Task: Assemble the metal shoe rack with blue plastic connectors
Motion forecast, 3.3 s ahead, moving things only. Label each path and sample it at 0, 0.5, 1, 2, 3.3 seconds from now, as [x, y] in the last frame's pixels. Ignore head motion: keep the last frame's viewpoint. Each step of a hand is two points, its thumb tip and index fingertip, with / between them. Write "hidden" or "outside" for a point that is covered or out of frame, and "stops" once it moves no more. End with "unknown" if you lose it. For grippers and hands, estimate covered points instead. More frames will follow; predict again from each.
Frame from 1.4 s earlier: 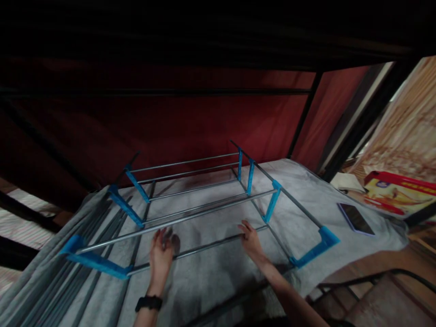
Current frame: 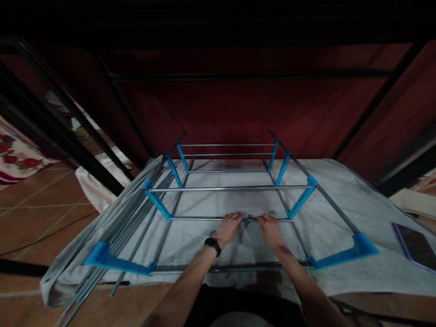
left hand: [236, 223]/[244, 220] [239, 227]/[247, 224] [247, 220]/[257, 217] [279, 220]/[288, 215] [282, 216]/[285, 216]
right hand: [261, 223]/[254, 220] [260, 225]/[256, 223] [279, 226]/[273, 216] [291, 220]/[290, 211] [291, 220]/[288, 212]

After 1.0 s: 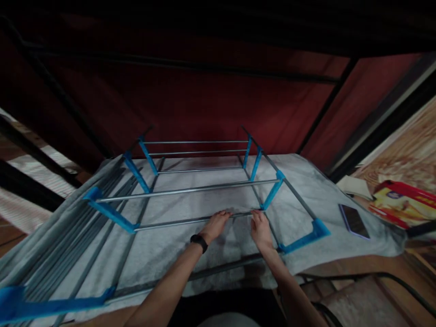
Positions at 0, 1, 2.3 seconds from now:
left hand: [224, 219]/[233, 215] [255, 214]/[262, 209] [257, 211]/[260, 210]
right hand: [254, 221]/[248, 212] [265, 213]/[264, 205] [265, 213]/[262, 206]

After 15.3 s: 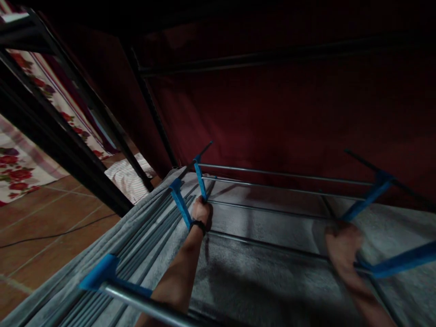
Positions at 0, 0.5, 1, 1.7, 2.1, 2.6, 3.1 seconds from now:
metal shoe rack with blue connectors: [272, 238] [269, 239] [269, 239] [270, 239] [270, 240] [277, 246] [279, 250]

